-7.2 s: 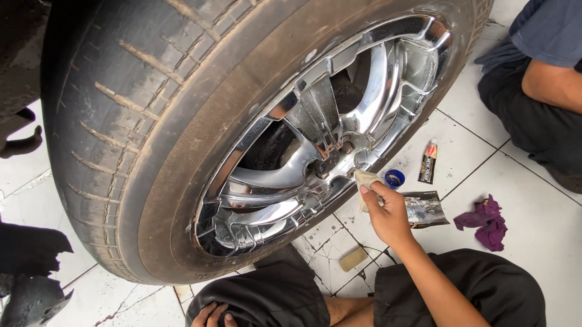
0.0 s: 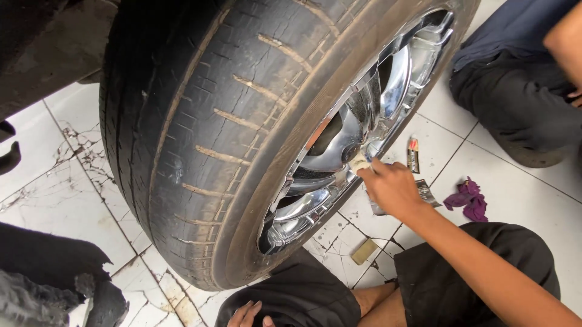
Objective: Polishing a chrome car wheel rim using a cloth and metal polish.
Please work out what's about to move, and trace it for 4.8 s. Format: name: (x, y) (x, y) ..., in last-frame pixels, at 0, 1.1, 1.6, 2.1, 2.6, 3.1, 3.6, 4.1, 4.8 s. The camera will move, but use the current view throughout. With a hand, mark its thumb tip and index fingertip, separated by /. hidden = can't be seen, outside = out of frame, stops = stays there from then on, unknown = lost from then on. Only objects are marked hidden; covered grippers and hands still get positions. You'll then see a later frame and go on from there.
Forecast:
cream polishing cloth: (358, 164) (358, 162) (359, 160) (357, 160) (354, 165) (349, 170) (360, 156) (360, 153) (367, 145)
right hand: (377, 173)/(369, 168) (366, 177)/(362, 179) (369, 173)/(367, 174) (373, 175)/(367, 170) (371, 180)/(365, 177) (361, 181)/(357, 174) (374, 171)/(367, 160) (372, 167)/(365, 156) (384, 158)/(372, 147)

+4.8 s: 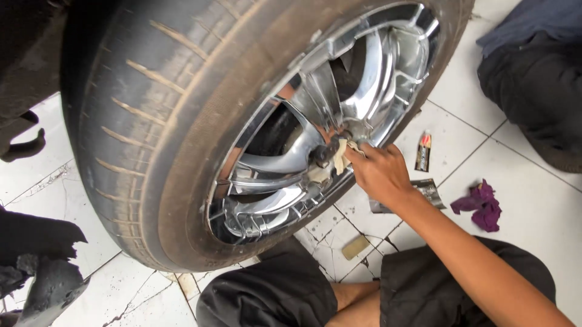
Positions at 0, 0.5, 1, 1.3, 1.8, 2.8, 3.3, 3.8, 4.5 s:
cream polishing cloth: (342, 155) (349, 246) (366, 261) (369, 256) (375, 254) (370, 239) (355, 240) (364, 233) (363, 237)
right hand: (359, 169)/(348, 158) (360, 252)/(355, 253) (379, 264)/(362, 268) (381, 279)/(364, 272) (395, 257)/(368, 251) (385, 236)/(367, 240) (371, 245)/(358, 245) (384, 234)/(367, 228) (384, 237)/(365, 235)

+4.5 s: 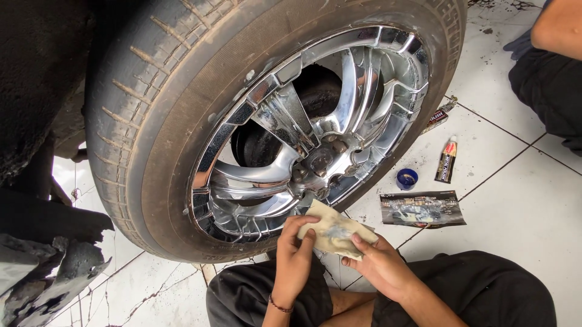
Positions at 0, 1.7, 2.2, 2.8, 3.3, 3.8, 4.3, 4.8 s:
cream polishing cloth: (335, 232) hidden hidden (332, 249) (361, 240) (365, 255) (362, 261) (360, 244)

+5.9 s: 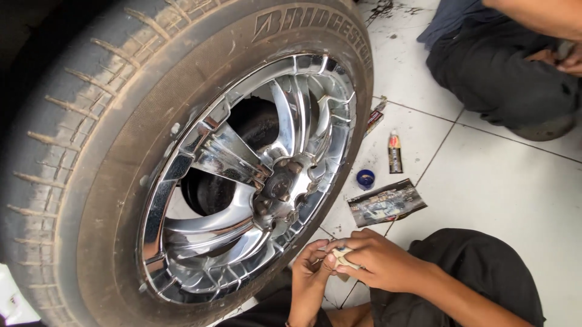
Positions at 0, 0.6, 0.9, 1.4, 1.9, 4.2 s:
cream polishing cloth: (342, 259) (533, 257) (578, 267) (388, 196) (364, 196) (371, 196)
left hand: (332, 253)/(331, 244) (361, 310)/(358, 298) (357, 311)/(357, 297) (345, 299)/(345, 291) (353, 212)/(349, 202) unknown
right hand: (338, 271)/(344, 268) (562, 254)/(502, 236) outside/(531, 239) (389, 211)/(379, 203) (380, 208)/(372, 201) (376, 196)/(367, 202)

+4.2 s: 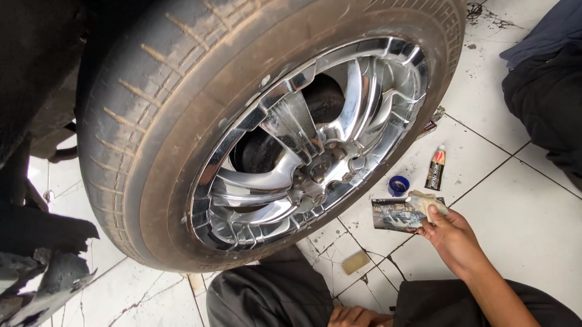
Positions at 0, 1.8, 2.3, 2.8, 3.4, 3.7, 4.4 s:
cream polishing cloth: (425, 204) (410, 181) (403, 165) (414, 155) (432, 189) (388, 191) (293, 144)
right hand: (430, 206)/(417, 209) (415, 185)/(398, 178) (402, 173)/(390, 163) (411, 162)/(401, 149) (426, 201)/(418, 184) (375, 210)/(369, 185) (302, 163)/(297, 160)

